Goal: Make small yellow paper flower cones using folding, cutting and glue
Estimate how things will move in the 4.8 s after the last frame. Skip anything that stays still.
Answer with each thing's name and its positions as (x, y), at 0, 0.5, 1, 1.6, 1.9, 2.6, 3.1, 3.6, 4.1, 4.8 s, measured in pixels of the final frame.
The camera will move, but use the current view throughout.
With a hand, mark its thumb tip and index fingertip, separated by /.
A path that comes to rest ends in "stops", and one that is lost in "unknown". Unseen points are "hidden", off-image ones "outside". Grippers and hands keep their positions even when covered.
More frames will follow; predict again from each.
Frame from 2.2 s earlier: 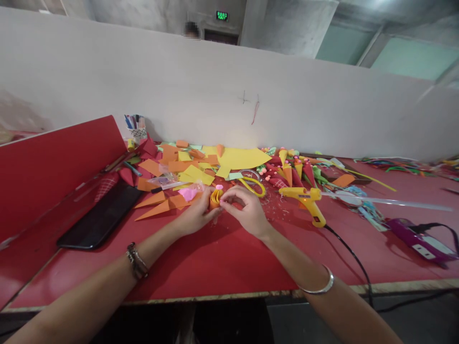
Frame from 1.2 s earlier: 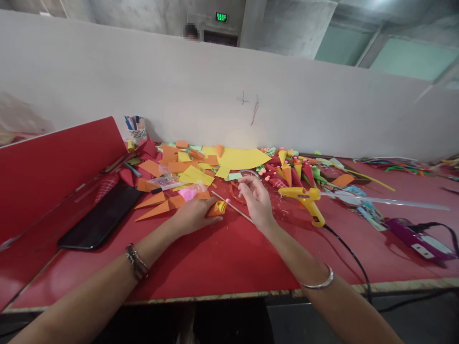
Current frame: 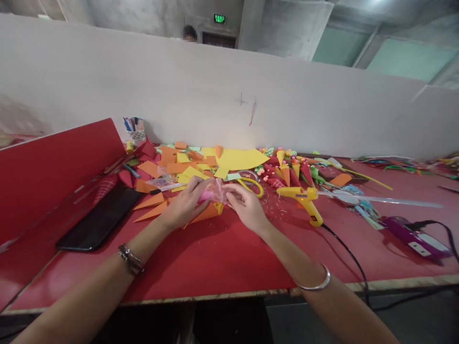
orange paper cone with yellow top: (209, 212) (209, 212) (209, 212) (209, 212) (209, 212) (209, 212) (209, 212) (209, 212) (209, 212) (204, 190)
clear plastic bag of pink decorations: (210, 194) (213, 203) (216, 199) (214, 199) (213, 197) (212, 204) (209, 195) (192, 181) (189, 189) (189, 189)
left hand: (210, 199)/(215, 180) (214, 206)/(221, 182) (217, 199)/(217, 198) (217, 196)/(213, 204) (215, 196)/(209, 202) (216, 201)/(211, 204) (208, 192)/(204, 198) (193, 181)/(188, 186) (209, 197)/(209, 188) (209, 194)/(210, 194)
right hand: (228, 195)/(220, 189) (220, 207)/(214, 205) (224, 198)/(216, 194) (222, 200)/(218, 201) (227, 194)/(225, 197) (219, 212)/(212, 209) (229, 192)/(228, 193) (234, 187)/(227, 191) (233, 187)/(236, 203) (236, 186)/(235, 193)

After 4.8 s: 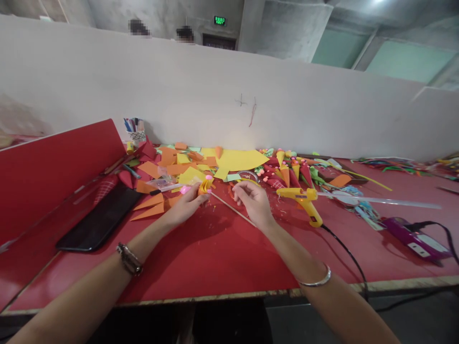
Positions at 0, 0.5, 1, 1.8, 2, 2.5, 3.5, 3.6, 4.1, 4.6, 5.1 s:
orange paper cone with yellow top: (204, 190) (206, 198) (208, 201) (211, 201) (210, 201) (209, 201) (212, 207) (212, 207) (209, 205) stops
clear plastic bag of pink decorations: (186, 189) (186, 189) (186, 189) (186, 189) (186, 189) (186, 189) (186, 189) (186, 189) (192, 190) (211, 189) (213, 196)
left hand: (209, 194)/(209, 195) (215, 204)/(215, 206) (217, 209)/(215, 212) (220, 210)/(214, 218) (219, 209)/(215, 213) (219, 208)/(213, 212) (210, 214)/(213, 206) (212, 217)/(214, 205) (194, 195)/(189, 181) (207, 198)/(210, 174) (209, 202)/(213, 188)
right hand: (235, 186)/(235, 193) (232, 190)/(230, 190) (221, 204)/(217, 203) (222, 203)/(220, 201) (224, 204)/(218, 207) (227, 200)/(222, 204) (234, 193)/(223, 186) (235, 192)/(223, 184) (234, 193)/(225, 187) (233, 192)/(226, 186) (224, 200)/(215, 196)

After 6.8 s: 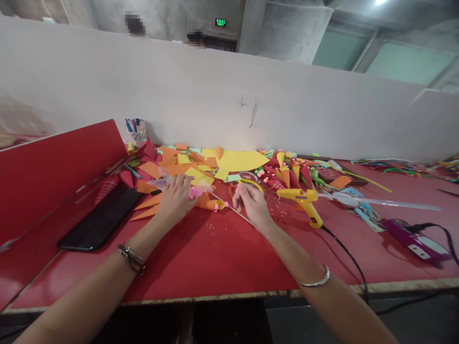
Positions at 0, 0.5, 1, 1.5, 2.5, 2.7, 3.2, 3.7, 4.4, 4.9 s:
orange paper cone with yellow top: (211, 204) (211, 204) (211, 200) (209, 189) (209, 188) (209, 189) (212, 196) (214, 199) (216, 195) (228, 193)
left hand: (194, 194)/(194, 181) (215, 209)/(219, 197) (211, 206)/(212, 198) (208, 189)/(211, 201) (211, 194)/(216, 197) (214, 197)/(215, 199) (218, 207)/(221, 205) (219, 211)/(221, 208) (220, 207)/(220, 206) (193, 192)/(191, 196)
right hand: (238, 185)/(237, 200) (229, 192)/(228, 196) (236, 186)/(231, 201) (227, 195)/(228, 199) (229, 193)/(227, 189) (229, 192)/(227, 190) (228, 195)/(228, 194) (224, 202)/(223, 200) (223, 202)/(224, 187) (227, 193)/(227, 187)

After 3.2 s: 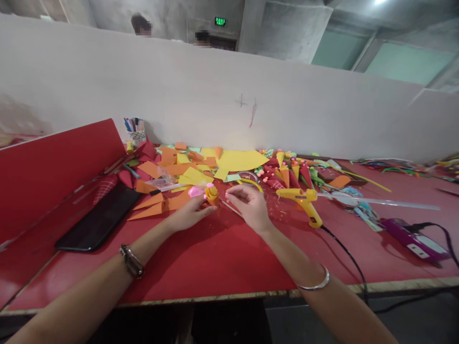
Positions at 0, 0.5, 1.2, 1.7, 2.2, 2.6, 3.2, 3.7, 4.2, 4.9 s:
orange paper cone with yellow top: (212, 196) (213, 199) (216, 195) (228, 193) (227, 194) (229, 193) (226, 200) (227, 213) (223, 214) (223, 214)
clear plastic bag of pink decorations: (196, 191) (196, 191) (196, 191) (196, 191) (196, 191) (196, 191) (201, 193) (206, 192) (214, 196) (219, 208)
left hand: (217, 207)/(220, 205) (219, 211)/(220, 208) (220, 207)/(220, 206) (193, 192)/(190, 196) unknown
right hand: (228, 195)/(227, 194) (224, 202)/(223, 200) (223, 202)/(223, 187) (227, 193)/(227, 187) (227, 193)/(227, 187) (228, 192)/(227, 188) (222, 202)/(228, 185) (221, 208)/(226, 192) (227, 198)/(219, 198) (218, 215)/(213, 214)

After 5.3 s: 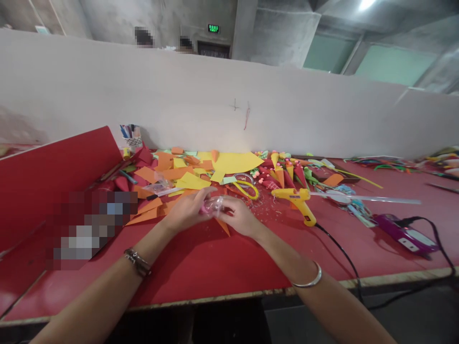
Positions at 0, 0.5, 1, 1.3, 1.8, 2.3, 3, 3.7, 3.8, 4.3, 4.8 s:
clear plastic bag of pink decorations: (212, 206) (212, 210) (212, 208) (200, 198) (185, 181) (183, 180) (183, 181) (184, 181) (185, 181) hidden hidden
left hand: (214, 211)/(215, 192) (216, 217)/(217, 198) (215, 217)/(215, 199) (205, 204)/(202, 187) (193, 185)/(184, 175) (192, 184)/(184, 175) (192, 184)/(184, 176) (193, 185)/(185, 177) (192, 185)/(184, 177) (209, 201)/(210, 187) (211, 198)/(211, 199)
right hand: (214, 214)/(207, 211) (212, 218)/(205, 217) (216, 216)/(211, 216) (224, 199)/(225, 201) (224, 196)/(220, 193) (221, 202)/(224, 202) (228, 195)/(225, 192) (228, 198)/(229, 196) (228, 197)/(227, 195) (227, 196)/(218, 196) (229, 193)/(213, 193)

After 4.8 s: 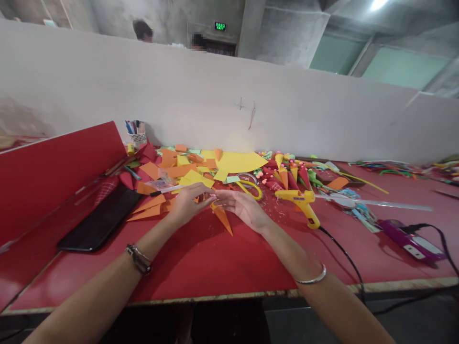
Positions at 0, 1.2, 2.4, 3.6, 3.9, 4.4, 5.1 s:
orange paper cone with yellow top: (222, 216) (222, 216) (222, 216) (222, 216) (222, 212) (224, 194) (228, 197)
left hand: (215, 196)/(214, 198) (217, 194)/(217, 200) (218, 196)/(220, 195) (226, 214)/(217, 205) (226, 219)/(223, 211) (222, 209)/(222, 210) (219, 208)/(221, 208)
right hand: (233, 192)/(217, 192) (246, 183)/(212, 187) (237, 188)/(225, 185) (232, 191)/(228, 197) (235, 190)/(229, 186) (237, 187)/(234, 185) (236, 193)/(233, 191)

